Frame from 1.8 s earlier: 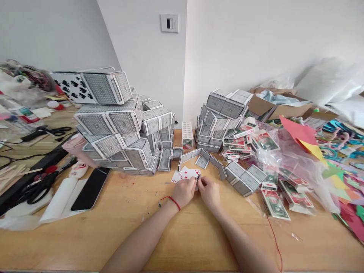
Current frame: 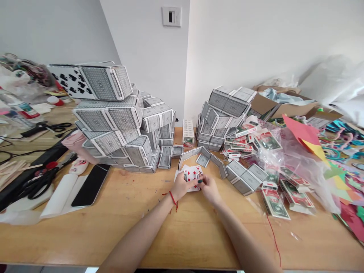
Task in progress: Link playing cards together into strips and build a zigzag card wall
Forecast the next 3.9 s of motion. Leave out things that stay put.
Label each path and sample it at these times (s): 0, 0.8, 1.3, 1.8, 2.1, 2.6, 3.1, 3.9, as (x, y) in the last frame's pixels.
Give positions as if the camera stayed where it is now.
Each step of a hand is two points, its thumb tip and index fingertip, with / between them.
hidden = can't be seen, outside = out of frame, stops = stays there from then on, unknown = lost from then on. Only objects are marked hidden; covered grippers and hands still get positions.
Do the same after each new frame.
left hand: (200, 180)/(197, 178) (191, 170)/(194, 172) (186, 171)/(188, 168) (187, 173)/(190, 170) (188, 175)/(190, 172) (187, 175)/(191, 176) (188, 173)/(193, 169) (191, 175)/(193, 180)
right hand: (196, 180)/(198, 183) (194, 179)/(195, 182) (197, 174)/(195, 171) (198, 174)/(197, 174) (199, 174)/(198, 171) (199, 176)/(197, 176) (196, 175)/(196, 179) (193, 181)/(192, 188)

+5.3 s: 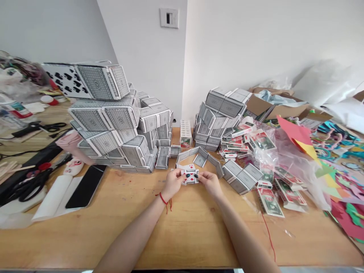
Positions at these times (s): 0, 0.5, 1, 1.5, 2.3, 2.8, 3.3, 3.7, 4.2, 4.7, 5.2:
left hand: (189, 176)/(188, 175) (185, 173)/(186, 170) (186, 172)/(187, 168) (183, 172)/(187, 172) (185, 175)/(189, 173) (184, 175)/(185, 177) (188, 173)/(190, 172) (191, 176)/(193, 176) (190, 174)/(192, 178) (189, 174)/(192, 178) (183, 172)/(183, 181)
right hand: (196, 176)/(195, 177) (191, 182)/(194, 182) (190, 178)/(189, 179) (191, 177)/(189, 175) (194, 177)/(192, 174) (195, 175)/(188, 176) (193, 177)/(188, 178) (190, 180)/(188, 181) (190, 183)/(189, 183) (191, 180)/(191, 183) (190, 178)/(192, 176)

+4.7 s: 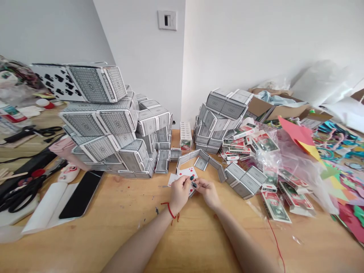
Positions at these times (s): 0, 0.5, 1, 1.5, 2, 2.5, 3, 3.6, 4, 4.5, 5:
folded pair of red diamond playing cards: (192, 187) (189, 183) (192, 176) (193, 183) (193, 181) (196, 174) (197, 178) (194, 181) (194, 183) (195, 182) (196, 180)
left hand: (191, 179)/(193, 183) (185, 176)/(185, 186) (188, 179)/(189, 170) (185, 179)/(189, 172) (186, 179)/(192, 173) (187, 178)/(188, 173) (195, 189)/(195, 187) (191, 189)/(193, 189) (192, 192)/(192, 191) (194, 191)/(194, 189) (192, 182)/(189, 180)
right hand: (193, 185)/(193, 189) (192, 183)/(193, 181) (195, 180)/(191, 178) (198, 185)/(193, 181) (199, 180)/(194, 177) (209, 172)/(205, 170) (203, 175)/(200, 173) (198, 180)/(195, 175) (197, 181)/(193, 178) (196, 183)/(197, 178) (194, 189)/(201, 170)

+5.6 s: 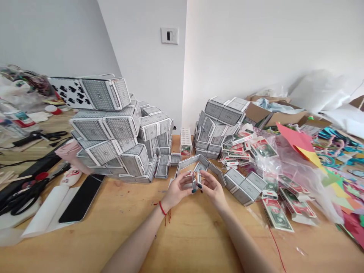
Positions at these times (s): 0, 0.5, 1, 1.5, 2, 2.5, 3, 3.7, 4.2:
folded pair of red diamond playing cards: (196, 181) (194, 184) (194, 186) (193, 187) (194, 187) (192, 183) (192, 184) (191, 188) (191, 189)
left hand: (195, 192)/(193, 175) (195, 194)/(194, 177) (193, 193)/(193, 178) (192, 193)/(194, 179) (191, 192)/(195, 179) (188, 189)/(191, 176) (191, 190)/(193, 176) (191, 186)/(191, 184) (187, 181)/(188, 188)
right hand: (200, 185)/(201, 172) (200, 187)/(197, 173) (198, 184)/(193, 183) (198, 184)/(195, 188) (198, 185)/(195, 188) (197, 185)/(194, 186) (196, 189)/(193, 189) (190, 193)/(192, 190) (190, 193)/(191, 189)

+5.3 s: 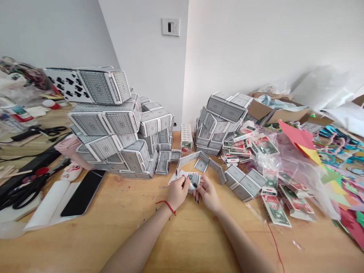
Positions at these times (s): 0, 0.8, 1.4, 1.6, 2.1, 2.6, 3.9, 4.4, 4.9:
folded pair of red diamond playing cards: (193, 181) (198, 165) stops
two of diamonds playing card: hidden (188, 180) (187, 181) (184, 181) (187, 183) (187, 182) (191, 186) (192, 186) (193, 184)
red-suit playing card: hidden (192, 189) (197, 183) (198, 184) (201, 179) (201, 180) (200, 183) (201, 181) (201, 180)
left hand: (189, 179)/(186, 189) (187, 189)/(183, 176) (187, 190)/(179, 176) (186, 191)/(178, 176) (185, 191)/(178, 176) (186, 192)/(179, 176) (188, 183)/(182, 189) stops
right hand: (195, 183)/(195, 182) (198, 183)/(199, 175) (196, 188)/(196, 176) (195, 189)/(198, 179) (202, 180)/(201, 182) (202, 181)/(200, 182) (198, 183)/(199, 186) stops

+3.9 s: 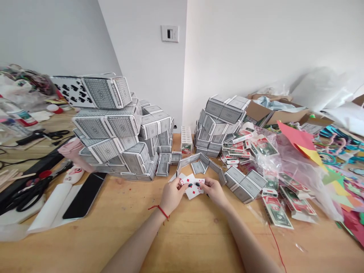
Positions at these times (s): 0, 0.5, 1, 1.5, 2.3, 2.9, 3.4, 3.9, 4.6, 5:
red-suit playing card: (200, 185) (201, 183) (201, 181) (201, 182) (201, 181) (201, 181) (201, 181) (201, 181) (187, 182) (187, 182)
left hand: (188, 184)/(183, 191) (187, 184)/(182, 191) (187, 184)/(181, 193) (186, 183)/(181, 190) (186, 182)/(181, 190) (187, 183)/(182, 190) (187, 183)/(182, 191) (187, 183)/(182, 190) (187, 182)/(189, 184) (187, 183)/(189, 184)
right hand: (198, 184)/(199, 187) (198, 185)/(197, 185) (198, 183)/(198, 185) (198, 183)/(197, 188) (198, 183)/(197, 188) (198, 183)/(198, 189) (198, 183)/(201, 191) (197, 183)/(200, 191) (201, 182)/(203, 190) (201, 182)/(205, 192)

